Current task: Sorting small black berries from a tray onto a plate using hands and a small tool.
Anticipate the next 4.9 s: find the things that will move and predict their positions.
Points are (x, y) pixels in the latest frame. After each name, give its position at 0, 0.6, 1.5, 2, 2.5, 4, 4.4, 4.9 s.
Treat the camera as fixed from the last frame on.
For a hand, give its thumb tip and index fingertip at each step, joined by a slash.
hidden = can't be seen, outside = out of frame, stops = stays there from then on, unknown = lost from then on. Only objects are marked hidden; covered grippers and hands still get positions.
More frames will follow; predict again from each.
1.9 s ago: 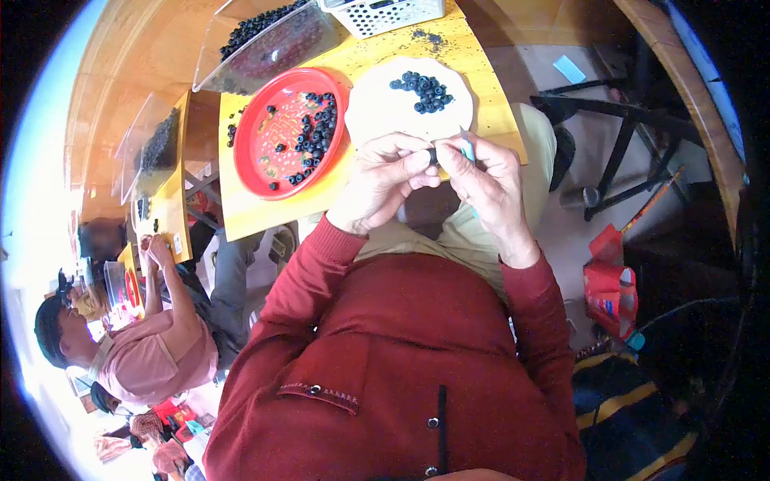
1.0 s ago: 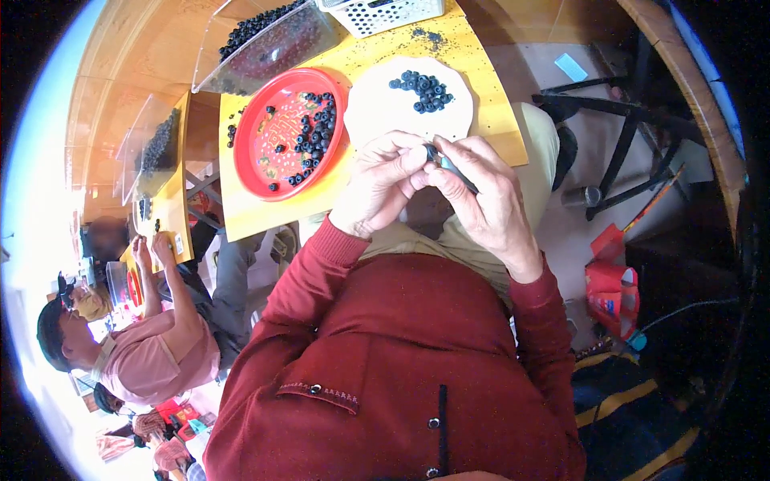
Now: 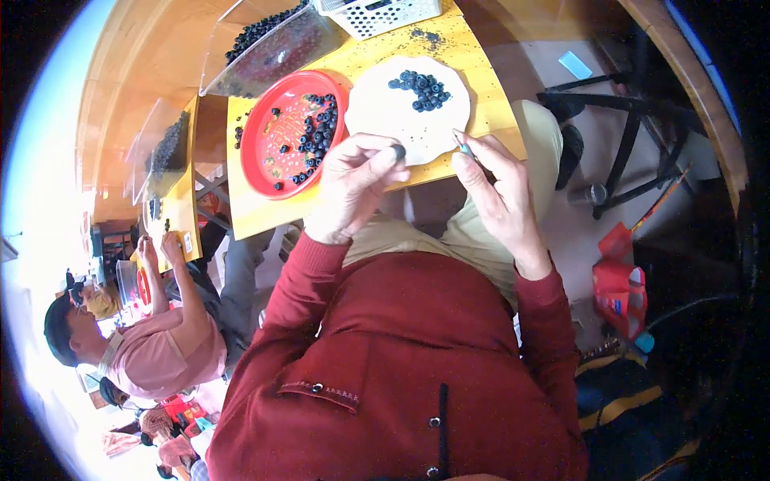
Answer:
small teal utility knife: (466, 150) (479, 165) (492, 171) (492, 171) (484, 166) (443, 162) (444, 147) (417, 145)
small black berry: hidden hidden (433, 125) (417, 118) (420, 123) (410, 151) (407, 152) (403, 137)
left hand: (383, 156)/(387, 147) (381, 129)/(374, 115) (403, 120)/(406, 114) (417, 126)/(418, 113) (420, 132)/(424, 118) (396, 155)/(405, 145) (392, 151)/(404, 145) (388, 141)/(399, 134)
right hand: (460, 156)/(456, 134) (472, 170)/(469, 151) (485, 178)/(479, 160) (481, 176)/(479, 159) (473, 174)/(471, 159) (414, 154)/(413, 153) (418, 147)/(413, 148) (414, 153)/(417, 131)

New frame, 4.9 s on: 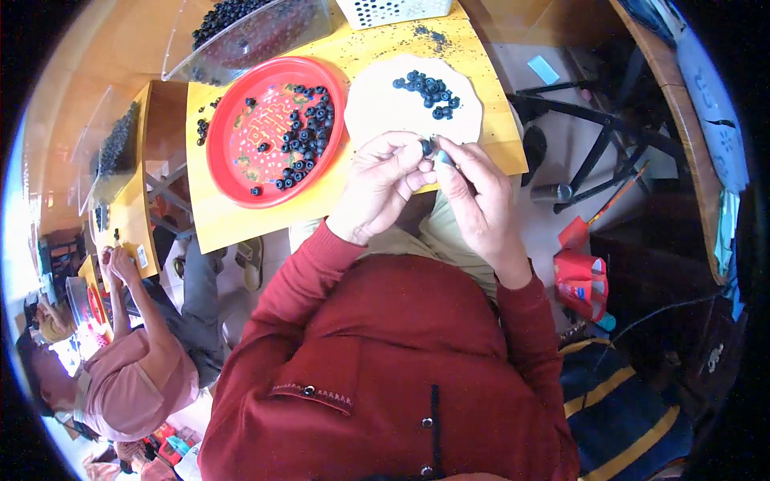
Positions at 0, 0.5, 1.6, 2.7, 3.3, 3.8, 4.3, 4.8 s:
small teal utility knife: (444, 158) (445, 166) (492, 158) (491, 167) (503, 179) (493, 168) (485, 158) (475, 159)
small black berry: (426, 147) (426, 149) (431, 173) hidden (264, 147) stops
left hand: (407, 149)/(420, 143) (409, 148)/(423, 143) (430, 175)/(441, 170) (308, 133)/(300, 122) (433, 125)/(433, 110) (425, 138)/(432, 124) (430, 153)/(428, 135) (421, 143)/(428, 126)
right hand: (443, 167)/(442, 142) (444, 175)/(445, 147) (494, 165)/(481, 145) (493, 176)/(479, 154) (505, 187)/(494, 169) (495, 178)/(480, 162) (490, 166)/(472, 151) (478, 168)/(464, 150)

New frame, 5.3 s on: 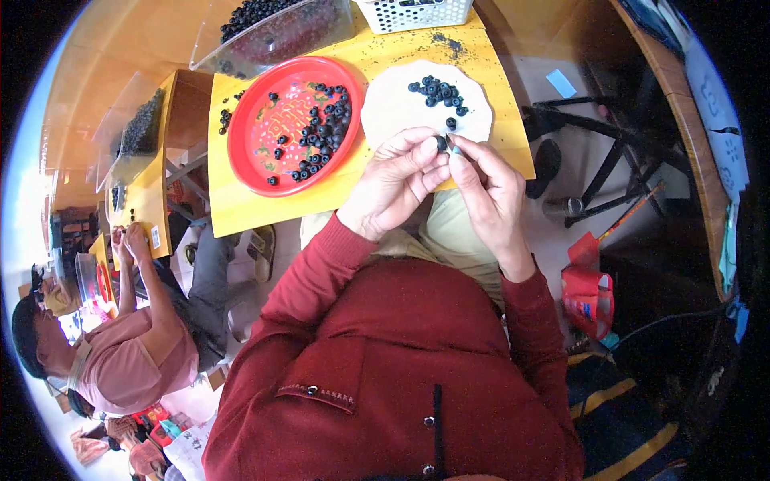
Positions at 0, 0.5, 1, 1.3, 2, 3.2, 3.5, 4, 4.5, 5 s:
small teal utility knife: (456, 150) (465, 153) (439, 168) (437, 174) (445, 173) (518, 171) (521, 173) (513, 166) (494, 164) (483, 165)
small black berry: (439, 143) (438, 156) (430, 153) (428, 157) (427, 164) (299, 135) stops
small black berry: (451, 123) (451, 123) (451, 123) (451, 123) (451, 123) (451, 123) (451, 126) (451, 133) (451, 141) (446, 141)
left hand: (422, 145)/(433, 133) (420, 154)/(431, 143) (407, 150)/(419, 141) (406, 155)/(418, 147) (406, 163)/(422, 155) (434, 147)/(438, 134) (445, 134)/(449, 127) (449, 144)/(449, 136) (453, 149)/(453, 140) (432, 141)/(438, 134)
right hand: (456, 160)/(455, 141) (446, 157)/(437, 150) (437, 177)/(440, 150) (434, 182)/(439, 155) (441, 183)/(442, 157) (505, 171)/(503, 157) (509, 174)/(505, 162) (502, 166)/(497, 153) (482, 167)/(478, 154) (471, 169)/(469, 154)

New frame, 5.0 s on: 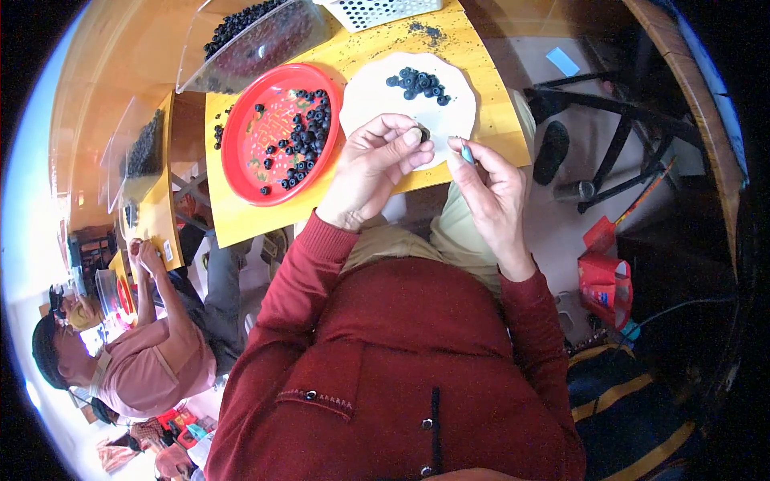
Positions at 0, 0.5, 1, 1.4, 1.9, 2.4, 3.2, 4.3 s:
small teal utility knife: (467, 155) (462, 158) (470, 152) (452, 158) (465, 160) (464, 173) (492, 151) (509, 131)
small black berry: (422, 135) (434, 146) (437, 147) (436, 145) (445, 159) (445, 157) (438, 183) hidden
left hand: (408, 136)/(415, 127) (415, 145)/(425, 134) (418, 146)/(429, 140) (414, 143)/(426, 136) (423, 157)/(436, 151) (423, 156)/(434, 145) (419, 172)/(431, 164) (308, 153)/(307, 139)
right hand: (453, 161)/(452, 145) (436, 160)/(441, 140) (456, 153)/(449, 139) (451, 167)/(451, 137) (461, 169)/(460, 143) (459, 184)/(463, 153) (485, 159)/(482, 138) (500, 137)/(501, 113)

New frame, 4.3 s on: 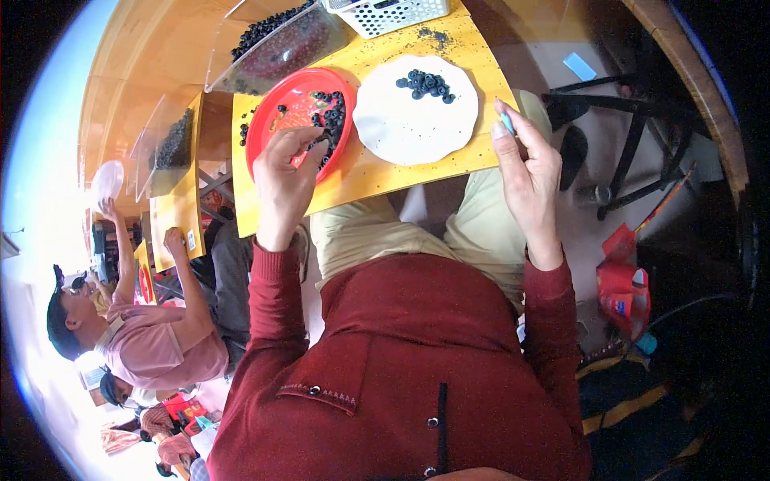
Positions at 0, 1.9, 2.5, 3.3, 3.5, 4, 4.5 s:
small teal utility knife: (507, 123) (462, 140) (456, 132) (425, 142) (426, 142) (450, 130) (468, 140)
small black berry: hidden (425, 129) (417, 138) (413, 132) (413, 133) (409, 136) (409, 166)
left hand: (321, 147)/(320, 134) (407, 128)/(417, 117) (399, 140)/(409, 127) (395, 135)/(406, 120) (394, 137)/(406, 122) (391, 139)/(405, 127) (393, 169)/(406, 156)
right hand: (496, 128)/(498, 106) (432, 138)/(435, 123) (430, 138)/(425, 136) (420, 150)/(426, 126) (421, 149)/(426, 128) (445, 137)/(446, 117) (439, 139)/(438, 135)

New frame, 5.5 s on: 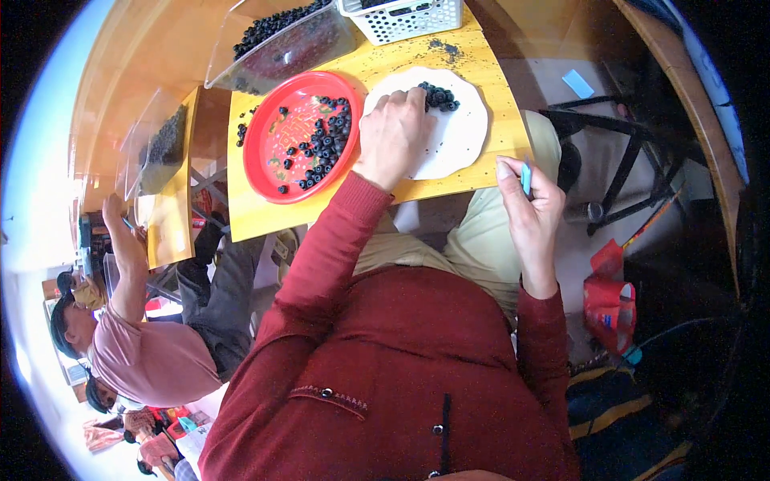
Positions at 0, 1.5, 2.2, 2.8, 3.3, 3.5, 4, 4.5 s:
small teal utility knife: (526, 179) (481, 158) (483, 154) (465, 155) (453, 159) (458, 157) (467, 161) (493, 174)
small black berry: hidden (446, 143) (436, 146) (436, 146) (441, 148) (442, 152) (445, 153) (456, 177)
left hand: (430, 120)/(420, 103) (428, 143)/(438, 132) (415, 144)/(429, 134) (419, 147)/(430, 137) (422, 147)/(434, 138) (421, 155)/(434, 146) (427, 152)/(440, 146) (439, 176)/(449, 167)
right hand: (502, 167)/(499, 164) (448, 152)/(450, 137) (451, 151)/(444, 144) (449, 159)/(457, 137) (453, 164)/(455, 141) (456, 165)/(456, 142) (460, 171)/(461, 145) (464, 173)/(460, 166)

